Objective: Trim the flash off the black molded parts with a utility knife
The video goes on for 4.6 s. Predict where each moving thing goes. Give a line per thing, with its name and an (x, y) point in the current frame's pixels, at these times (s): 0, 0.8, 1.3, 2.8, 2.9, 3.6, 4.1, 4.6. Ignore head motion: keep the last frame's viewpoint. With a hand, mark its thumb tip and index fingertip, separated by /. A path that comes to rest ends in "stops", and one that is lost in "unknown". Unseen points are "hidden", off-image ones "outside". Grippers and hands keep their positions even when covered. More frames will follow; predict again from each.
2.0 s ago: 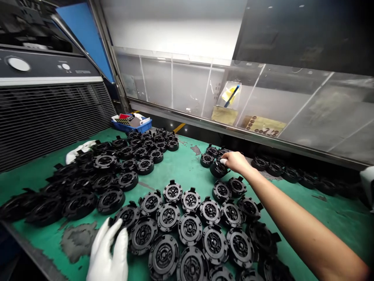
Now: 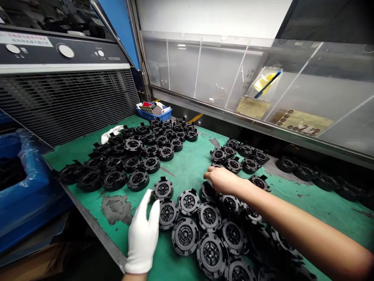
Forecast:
round black molded part: (215, 171) (216, 159) (217, 152) (212, 149) stops
round black molded part: (167, 214) (165, 193) (175, 188) (186, 184) stops
round black molded part: hidden hidden hidden (278, 231) (278, 231) (278, 231) (286, 228) (271, 172)
left hand: (158, 202)/(150, 190) (172, 172)/(172, 171) (171, 180)/(175, 176) (189, 148)/(195, 148) (184, 154)/(189, 154) (190, 198)/(175, 184) (187, 210)/(175, 193) (190, 215)/(176, 197)
right hand: (213, 182)/(206, 179) (209, 173)/(208, 165) (217, 152)/(219, 148) (272, 172)/(272, 168) (268, 177)/(268, 173) (336, 253)/(310, 228) (310, 238)/(306, 230) (280, 184)/(279, 179)

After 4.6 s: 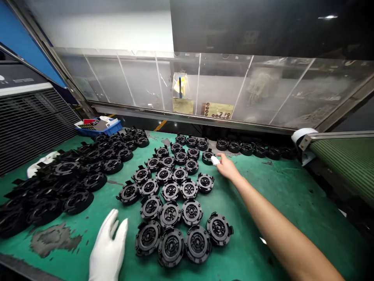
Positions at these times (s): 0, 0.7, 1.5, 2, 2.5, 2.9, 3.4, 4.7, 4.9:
utility knife with pale handle: (264, 240) (264, 240) (264, 240) (264, 240) (264, 240) (264, 240) (295, 248) outside outside
round black molded part: (219, 229) (219, 228) (208, 180) stops
round black molded part: (198, 244) (198, 244) (198, 244) (228, 201) (222, 158) stops
round black molded part: (148, 237) (148, 237) (153, 236) (124, 240) (135, 207) stops
left hand: (127, 221)/(116, 210) (128, 221)/(120, 210) (161, 247)/(145, 220) (131, 245)/(118, 227) (112, 231)/(104, 219) (118, 237)/(108, 226) outside/(242, 264) outside/(251, 273) outside/(250, 273)
right hand: (212, 165)/(213, 162) (227, 221)/(221, 213) (203, 275)/(192, 237) (226, 212)/(225, 194) (222, 161)/(225, 157) (245, 187)/(243, 174) (311, 273)/(306, 260) outside outside

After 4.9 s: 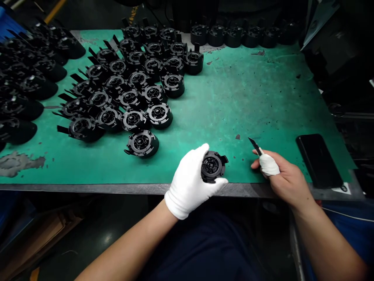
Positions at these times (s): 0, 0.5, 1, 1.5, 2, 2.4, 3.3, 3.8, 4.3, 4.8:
utility knife with pale handle: (260, 152) (252, 158) (246, 158) (243, 161) (220, 168) (220, 167) (217, 169) (218, 165) (216, 165) (217, 171)
round black molded part: (212, 166) (210, 166) (209, 165) (200, 162) (202, 162) (204, 162) (201, 162) (203, 163) stops
left hand: (227, 181)/(209, 146) (221, 182)/(207, 143) (222, 187)/(196, 138) (192, 177)/(192, 139) (219, 181)/(199, 142) (222, 178)/(201, 145) (213, 194)/(205, 141) (219, 180)/(195, 139) stops
right hand: (262, 164)/(253, 156) (256, 167)/(246, 156) (253, 169)/(244, 157) (251, 173)/(239, 161) (238, 176)/(221, 163) (239, 179)/(222, 163) (230, 176)/(219, 168) (231, 171)/(218, 161) (233, 171)/(220, 161) (231, 183)/(219, 178)

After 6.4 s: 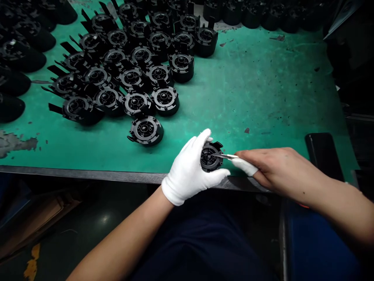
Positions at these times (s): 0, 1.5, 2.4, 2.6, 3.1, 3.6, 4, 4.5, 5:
utility knife with pale handle: (230, 157) (233, 166) (225, 134) (232, 160) (229, 178) (230, 167) (224, 159) (231, 167) (233, 169)
left hand: (229, 176)/(211, 131) (232, 176)/(212, 141) (227, 203)/(197, 162) (225, 181)/(199, 135) (229, 177)/(208, 139) (229, 174)/(205, 145) (228, 170)/(208, 147) (230, 171)/(207, 149) (232, 170)/(209, 150)
right hand: (251, 166)/(236, 162) (250, 180)/(232, 167) (234, 154)/(222, 142) (248, 170)/(231, 156) (246, 188)/(227, 175) (241, 182)/(226, 168) (238, 170)/(229, 155) (246, 176)/(234, 163) (243, 179)/(236, 165)

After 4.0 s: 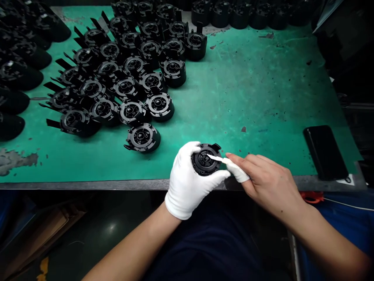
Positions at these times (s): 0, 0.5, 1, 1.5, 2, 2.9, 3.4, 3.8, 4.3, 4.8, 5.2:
utility knife with pale handle: (223, 160) (230, 168) (233, 169) (232, 163) (224, 161) (228, 171) (224, 169) (254, 162) (227, 160) (228, 157) (227, 157)
round black molded part: (205, 159) (208, 159) (209, 159) (204, 156) (203, 153) (209, 160) (210, 160) (202, 150) (207, 156) (207, 157) (210, 158)
left hand: (227, 171)/(205, 149) (229, 173)/(204, 151) (231, 171)/(206, 152) (217, 178)/(206, 139) (212, 176)/(207, 135) (230, 179)/(205, 144) (232, 181)/(208, 144) (198, 154)/(194, 126) (215, 166)/(202, 135) (218, 166)/(202, 139) (222, 165)/(202, 140)
right hand: (238, 170)/(227, 155) (246, 176)/(233, 163) (244, 179)/(235, 165) (248, 169)/(234, 160) (243, 164)/(227, 157) (247, 185)/(227, 171) (244, 184)/(224, 170) (274, 176)/(251, 163) (246, 166)/(227, 158) (245, 163)/(230, 153) (239, 166)/(229, 154)

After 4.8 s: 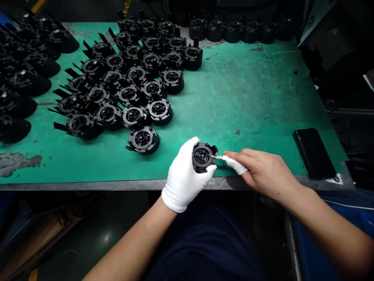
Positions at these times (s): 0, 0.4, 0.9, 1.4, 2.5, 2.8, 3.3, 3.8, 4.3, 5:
utility knife with pale handle: (223, 158) (222, 158) (227, 164) (222, 169) (227, 167) (208, 184) (206, 212) (267, 177) (213, 152) (212, 148)
round black molded part: (203, 157) (206, 158) (202, 160) (204, 158) (198, 158) (198, 158) (200, 159) (192, 157) (190, 149) (190, 148)
left hand: (213, 166)/(198, 141) (217, 165)/(198, 141) (210, 170)/(201, 139) (216, 172)/(206, 137) (212, 170)/(194, 140) (208, 167)/(191, 143) (213, 170)/(190, 143) (194, 168)/(188, 139) (207, 158)/(181, 130) (206, 158)/(185, 131)
right hand: (238, 164)/(225, 154) (233, 166)/(223, 155) (237, 172)/(226, 164) (241, 176)/(222, 167) (233, 178)/(222, 180) (212, 202)/(203, 193) (199, 195)/(194, 202) (273, 167)/(260, 171) (221, 154)/(211, 149) (223, 150)/(211, 146)

